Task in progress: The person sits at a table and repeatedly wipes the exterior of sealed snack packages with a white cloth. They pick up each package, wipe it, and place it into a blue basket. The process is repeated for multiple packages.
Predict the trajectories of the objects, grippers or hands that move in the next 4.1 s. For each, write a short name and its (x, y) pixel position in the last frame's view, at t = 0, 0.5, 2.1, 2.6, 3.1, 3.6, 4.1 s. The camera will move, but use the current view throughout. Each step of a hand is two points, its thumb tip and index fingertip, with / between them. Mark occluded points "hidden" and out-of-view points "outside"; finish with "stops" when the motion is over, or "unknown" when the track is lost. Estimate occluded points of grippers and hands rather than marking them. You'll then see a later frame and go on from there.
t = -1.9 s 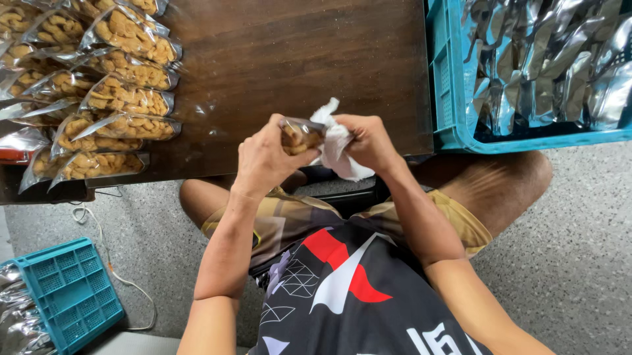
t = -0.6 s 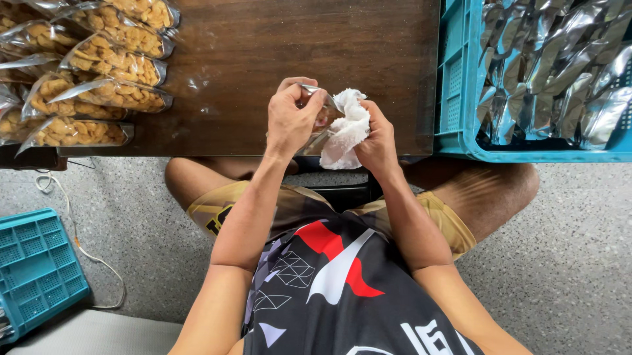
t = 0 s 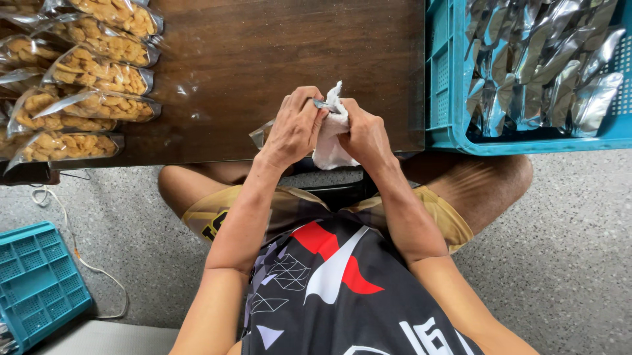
white cloth: (332, 130) (319, 131) (580, 69) (626, 62) outside (363, 91) (341, 79)
foil-backed snack pouch: (294, 123) (267, 129) hidden hidden hidden hidden hidden
foil-backed snack pouch: hidden hidden hidden hidden outside (335, 70) (316, 85)
left hand: (325, 111)/(320, 106) (305, 120)/(305, 113) (527, 6)/(486, 20) outside outside (326, 80)/(327, 55) (315, 102)/(319, 84)
right hand: (335, 121)/(336, 100) (321, 115)/(319, 107) outside outside outside (328, 104)/(336, 68) (312, 125)/(325, 86)

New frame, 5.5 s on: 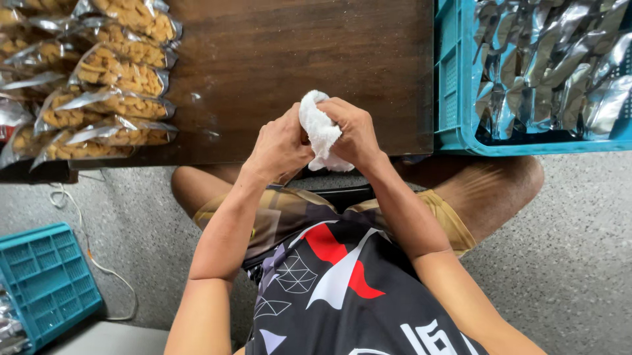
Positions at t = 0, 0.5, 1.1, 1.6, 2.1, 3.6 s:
white cloth: (320, 130) (333, 123) stops
foil-backed snack pouch: (299, 138) (291, 120) (303, 110) (301, 113) (296, 123) (284, 128)
left hand: (321, 140)/(303, 118) (320, 99)/(308, 86) (312, 83)/(304, 78) (312, 89)/(306, 92) (323, 97)/(314, 106) (321, 107)/(319, 106)
right hand: (319, 130)/(319, 115) (347, 110)/(336, 108) (338, 113)/(336, 104) (340, 116)/(337, 111) (334, 121)/(336, 108) (338, 118)/(340, 105)

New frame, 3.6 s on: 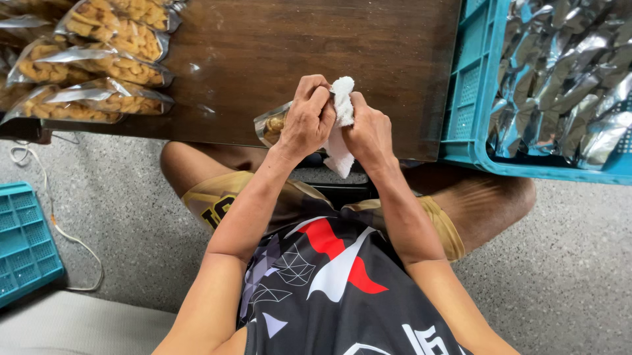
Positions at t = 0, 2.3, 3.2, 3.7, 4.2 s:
white cloth: (341, 123) outside outside outside outside
left hand: (332, 101)/(329, 99) (592, 8)/(587, 5) unknown
right hand: (344, 115)/(347, 101) outside outside outside outside

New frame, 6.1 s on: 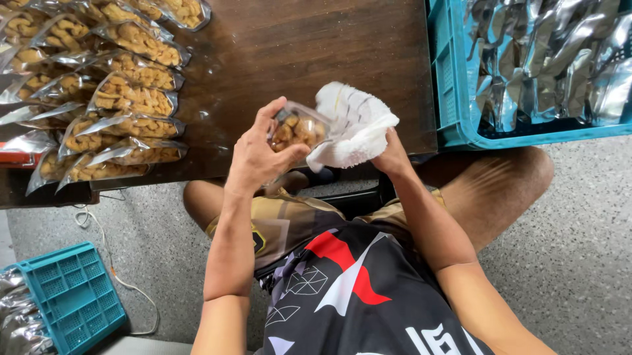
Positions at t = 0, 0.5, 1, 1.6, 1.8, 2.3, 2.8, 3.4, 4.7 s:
white cloth: (354, 125) (325, 126) (354, 123) (345, 125) (337, 131) (345, 132) (342, 130) (334, 121) (505, 126)
foil-backed snack pouch: (298, 131) (308, 147) (314, 106) (302, 116) (297, 121) (292, 137) (282, 138) (282, 139) (168, 23)
left hand: (309, 149)/(287, 106) (323, 155)/(303, 130) (324, 116)/(296, 86) (306, 106)/(306, 113) (307, 107)/(306, 113) (324, 125)/(317, 124) (318, 129)/(318, 122) (316, 134)/(316, 128) (223, 36)/(211, 39)
right hand: (340, 141)/(338, 119) (326, 139)/(326, 127) (350, 117)/(348, 111) (335, 133)/(330, 125) (328, 147)/(327, 134) (340, 130)/(341, 123) (334, 130)/(340, 121) (330, 129)/(332, 118) (520, 106)/(526, 88)

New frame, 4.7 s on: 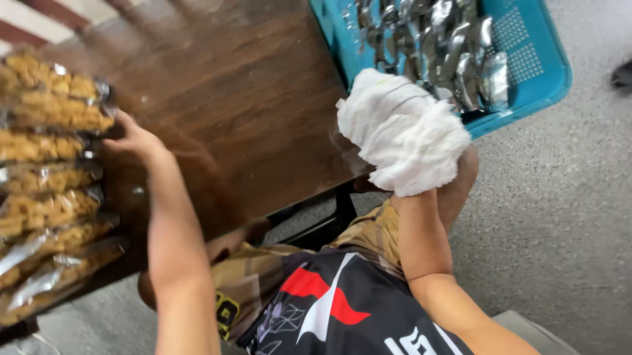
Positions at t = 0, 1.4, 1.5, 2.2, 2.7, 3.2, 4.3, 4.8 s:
white cloth: (403, 133) (315, 130) (285, 133) (280, 202) (267, 157) (267, 151) (293, 155) (303, 157)
foil-backed snack pouch: (64, 115) (91, 100) stops
foil-backed snack pouch: hidden (298, 159) (265, 159) (224, 209) (214, 240) (194, 263) (237, 200) (245, 200)
left hand: (132, 110)/(120, 115) (282, 159)/(272, 126) (271, 163)/(262, 136) (245, 185)/(229, 141) (273, 190)/(240, 172) (272, 203)/(241, 186) (261, 143)/(262, 144) (269, 148)/(271, 151)
right hand: (408, 115)/(408, 99) (285, 160)/(292, 113) (271, 169)/(269, 133) (276, 198)/(260, 184) (283, 175)/(272, 158) (277, 173)/(269, 166) (293, 156)/(287, 146) (301, 158)/(294, 146)

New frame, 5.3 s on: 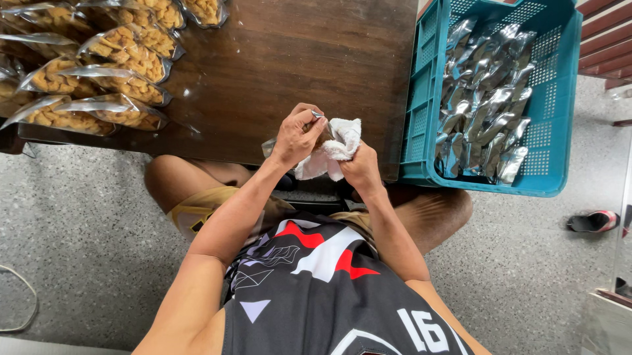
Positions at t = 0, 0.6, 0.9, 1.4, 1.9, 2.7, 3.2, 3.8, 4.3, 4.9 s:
white cloth: (336, 148) (340, 145) (325, 143) (299, 126) (277, 68) (511, 197) (483, 189) (408, 99) (382, 93) (346, 159)
foil-backed snack pouch: (311, 138) (310, 137) (283, 132) (259, 116) (213, 58) (204, 29) stops
foil-backed snack pouch: hidden hidden hidden hidden hidden hidden (467, 144) (410, 84) (381, 73) (345, 107)
left hand: (325, 121)/(320, 126) (327, 132)/(324, 126) (314, 126)/(313, 120) (268, 114)/(250, 96) (232, 66)/(200, 50) (448, 144)/(456, 147) (459, 138)/(451, 129) (405, 111)/(400, 116) (382, 109)/(386, 105) (360, 112)/(346, 80)
right hand: (335, 150)/(339, 134) (342, 140)/(341, 132) (329, 129)/(329, 120) (294, 113)/(295, 95) (293, 68)/(290, 56) (525, 189)/(537, 188) (475, 179)/(494, 178) (371, 117)/(403, 86) (350, 113)/(386, 84) (354, 144)/(348, 135)

